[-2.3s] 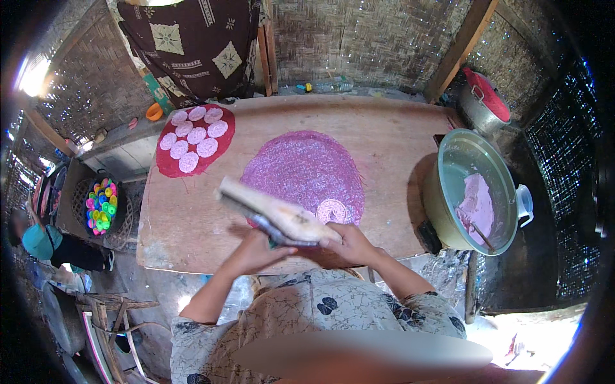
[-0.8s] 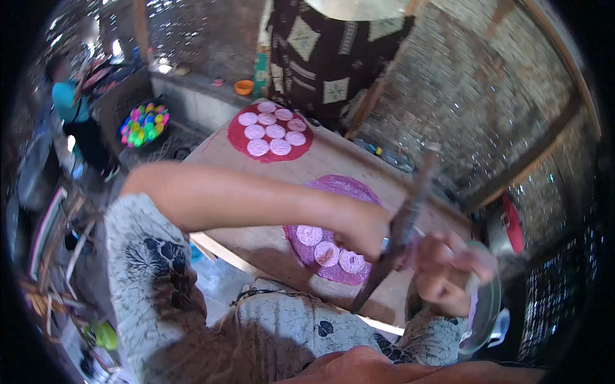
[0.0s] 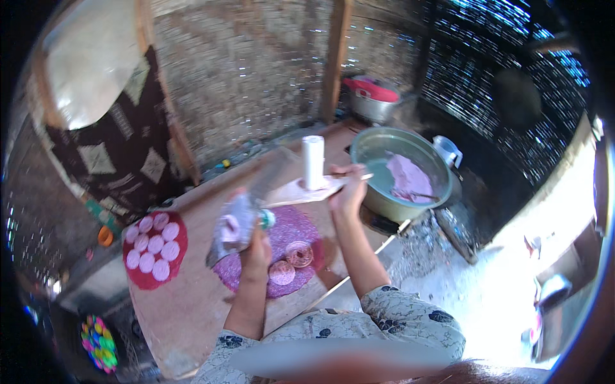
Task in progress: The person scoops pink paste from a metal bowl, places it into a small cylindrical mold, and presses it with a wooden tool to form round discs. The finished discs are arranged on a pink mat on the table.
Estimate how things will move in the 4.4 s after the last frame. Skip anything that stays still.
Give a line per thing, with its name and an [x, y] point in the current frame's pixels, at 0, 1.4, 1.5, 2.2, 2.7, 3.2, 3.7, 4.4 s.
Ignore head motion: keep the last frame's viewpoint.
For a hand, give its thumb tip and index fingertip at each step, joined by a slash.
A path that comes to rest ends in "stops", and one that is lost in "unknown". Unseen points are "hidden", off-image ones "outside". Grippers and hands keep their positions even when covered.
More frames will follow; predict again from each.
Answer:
dark wooden mold with green tube: [242, 219] [379, 90] [372, 85] [370, 86] [395, 108] [396, 128] [388, 119] [398, 114]
light wooden plunger with white cylinder: [311, 186] [397, 152] [398, 146] [400, 122] [358, 121] [351, 135] [351, 131] [364, 134]
flat wooden spatula: [419, 195] [428, 154] [427, 152] [418, 147] [437, 134] [433, 134] [439, 123] [425, 116]
left hand: [257, 216]/[242, 193] [382, 91]/[389, 102] [377, 86]/[383, 96] [384, 88]/[380, 85] [400, 113]/[398, 101] [403, 138]/[398, 127] [399, 127]/[395, 114] [406, 117]/[402, 107]
right hand: [352, 167]/[352, 166] [446, 159]/[437, 157] [446, 160]/[438, 158] [435, 161]/[427, 161] [456, 150]/[446, 152] [441, 147]/[434, 133] [452, 136]/[443, 122] [424, 143]/[427, 126]

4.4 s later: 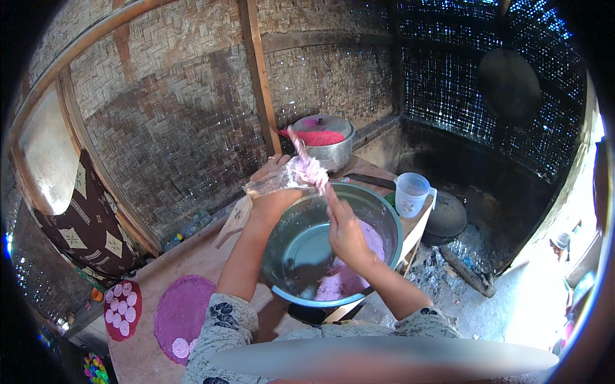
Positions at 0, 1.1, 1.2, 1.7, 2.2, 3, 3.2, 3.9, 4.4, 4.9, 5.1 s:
dark wooden mold with green tube: [290, 177] [167, 182] [156, 203] [179, 319] [182, 335] [251, 301] [263, 289] [273, 283] [170, 308] [180, 307] [180, 311]
light wooden plunger with white cylinder: [236, 219] [216, 263] [222, 281] [209, 291] [151, 312] [267, 288] [280, 284] [291, 272] [175, 285] [179, 289] [177, 295]
flat wooden spatula: [317, 175] [359, 262] stops
small pale ring: hidden hidden hidden hidden [213, 334] [213, 334] [213, 334] [190, 334] [185, 322] stops
round purple mesh mat: [188, 317] [188, 317] [188, 317] [188, 317] [188, 317] [188, 317] [192, 324] [223, 315] [210, 316] stops
left hand: [305, 177]/[296, 165] [177, 195]/[180, 191] [166, 218]/[171, 218] [188, 319]/[180, 303] [198, 347]/[198, 330] [170, 355]/[166, 351] [175, 345]/[172, 342] [207, 283]/[208, 278] [117, 254]/[144, 230] [142, 278]/[151, 273] [144, 285]/[151, 280]
right hand: [331, 213]/[330, 186] [296, 270]/[284, 255] [266, 269]/[235, 279] [208, 289]/[208, 289] [170, 338]/[164, 307] [245, 310]/[227, 332] [250, 308]/[227, 331] [272, 286]/[239, 308] [224, 285]/[195, 319] [191, 292]/[206, 307] [188, 300]/[203, 313]

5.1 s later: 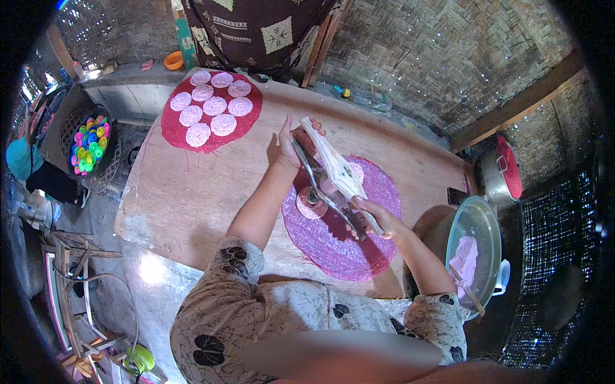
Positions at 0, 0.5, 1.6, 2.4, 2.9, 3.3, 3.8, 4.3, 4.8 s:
dark wooden mold with green tube: [323, 190] [343, 193] [362, 183] [391, 205] [395, 212] [392, 214] [362, 237] [324, 222] [334, 220]
light wooden plunger with white cylinder: [338, 173] [366, 175] [386, 179] [418, 212] [423, 222] [421, 223] [411, 225] [344, 205] [352, 203]
small pale ring: [311, 203] [311, 203] [313, 201] [313, 202] [319, 232] stops
left hand: [289, 115]/[310, 122] [309, 114]/[332, 131] [307, 196]/[310, 184] [306, 220]/[306, 174] [312, 249]/[319, 208] [305, 234]/[309, 200] [362, 102]/[409, 119] [292, 143]/[314, 148] [302, 147]/[319, 154]
right hand: [358, 198]/[346, 214] [380, 209]/[360, 213] [386, 219]/[366, 226] [408, 249]/[386, 233] [410, 256]/[388, 239] [408, 263]/[385, 241] [422, 261]/[360, 259] [366, 222]/[350, 241] [371, 227]/[365, 250]

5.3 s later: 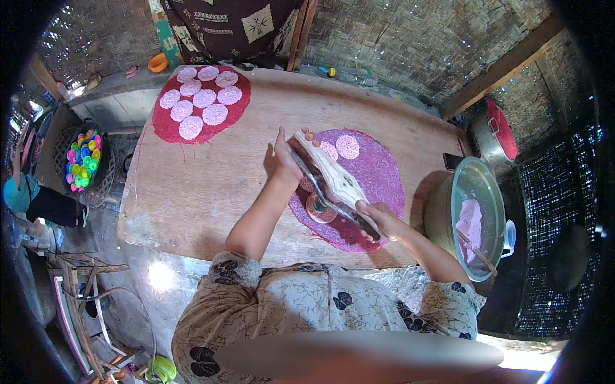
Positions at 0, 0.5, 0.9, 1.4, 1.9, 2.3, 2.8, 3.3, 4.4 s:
dark wooden mold with green tube: [327, 198] [337, 197] [332, 188] [305, 202] [250, 229] [253, 224] [340, 157] [338, 164] [346, 163]
light wooden plunger with white cylinder: [338, 180] [354, 185] [343, 172] [268, 216] [277, 236] [280, 226] [361, 146] [350, 152] [355, 151]
small pale ring: [322, 207] [322, 207] [322, 207] [325, 204] [347, 181] [340, 179] stops
left hand: [283, 126]/[303, 134] [294, 124]/[306, 131] [282, 125]/[284, 129] [161, 126]/[196, 176] [210, 161]/[270, 216] [212, 158]/[271, 208] [276, 63]/[312, 83] [290, 104]/[309, 113] [303, 102]/[313, 111]
right hand: [360, 202]/[360, 226] [391, 190]/[360, 209] [361, 189]/[330, 202] [324, 221]/[329, 183] [341, 200]/[361, 165] [336, 198]/[352, 163] [387, 158]/[358, 177] [371, 155]/[369, 187] [380, 154]/[371, 184]

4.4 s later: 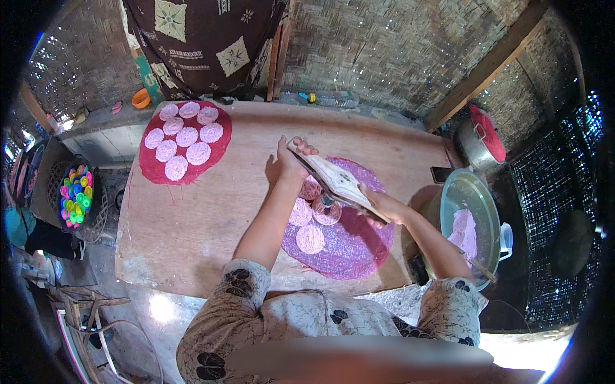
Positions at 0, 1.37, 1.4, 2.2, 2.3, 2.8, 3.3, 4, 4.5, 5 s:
dark wooden mold with green tube: [331, 194] [338, 269] [335, 269] [430, 242] [445, 245] [495, 197] [464, 140] [399, 176] [405, 174] [403, 169]
light wooden plunger with white cylinder: [339, 181] [315, 249] [321, 248] [488, 274] [499, 272] [501, 205] [460, 188] [415, 210] [418, 205] [416, 195]
flat wooden spatula: [482, 270] [482, 270] [482, 270] [482, 270] [482, 270] [482, 270] [468, 248] [467, 222] [457, 251] [470, 219]
left hand: [284, 135]/[294, 144] [339, 276]/[337, 253] [347, 276]/[347, 253] [419, 268]/[422, 254] [436, 257]/[444, 246] [500, 201]/[504, 191] [468, 156]/[468, 128] [406, 179]/[400, 162] [414, 177]/[409, 164] [403, 178]/[416, 163]
right hand: [364, 182]/[358, 212] [364, 224]/[353, 240] [362, 217]/[350, 234] [495, 247]/[513, 238] [523, 229]/[536, 217] [527, 225]/[522, 217] [477, 253]/[476, 250] [474, 230]/[471, 229] [469, 255]/[463, 255] [473, 230]/[472, 229]

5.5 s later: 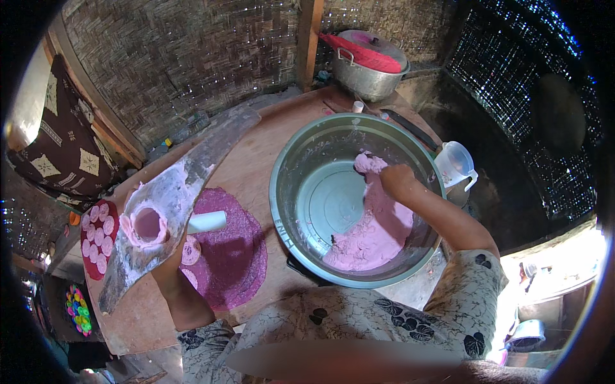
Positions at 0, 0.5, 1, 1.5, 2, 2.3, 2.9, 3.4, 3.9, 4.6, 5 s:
dark wooden mold with green tube: [154, 221] [161, 227] [247, 185] [328, 153] [364, 166] [334, 150] [310, 134] [315, 149] [324, 125] [243, 135] [88, 217]
light wooden plunger with white cylinder: [200, 223] [209, 226] [169, 200] [228, 181] [244, 167] [227, 162] [226, 195] [212, 185] [225, 185] [160, 202] [201, 295]
flat wooden spatula: [375, 169] [338, 245] [371, 229] [417, 196] [450, 234] [474, 222] [468, 222] [459, 264] [444, 226] [391, 211] [396, 279]
left hand: [178, 216]/[134, 199] [181, 216]/[142, 195] [269, 186]/[240, 163] [358, 169]/[346, 130] [367, 179]/[366, 150] [348, 157]/[333, 131] [336, 144]/[320, 126] [335, 155]/[328, 130] [346, 137]/[334, 110] [269, 133]/[241, 116] [103, 230]/[107, 224]
right hand: [387, 183]/[388, 182] [362, 248]/[359, 243] [393, 223]/[378, 216] [422, 210]/[410, 196] [444, 226]/[439, 200] [465, 212]/[461, 189] [458, 214]/[457, 188] [447, 235]/[449, 214] [414, 217]/[412, 192] [403, 219]/[396, 202] [282, 264]/[258, 261]

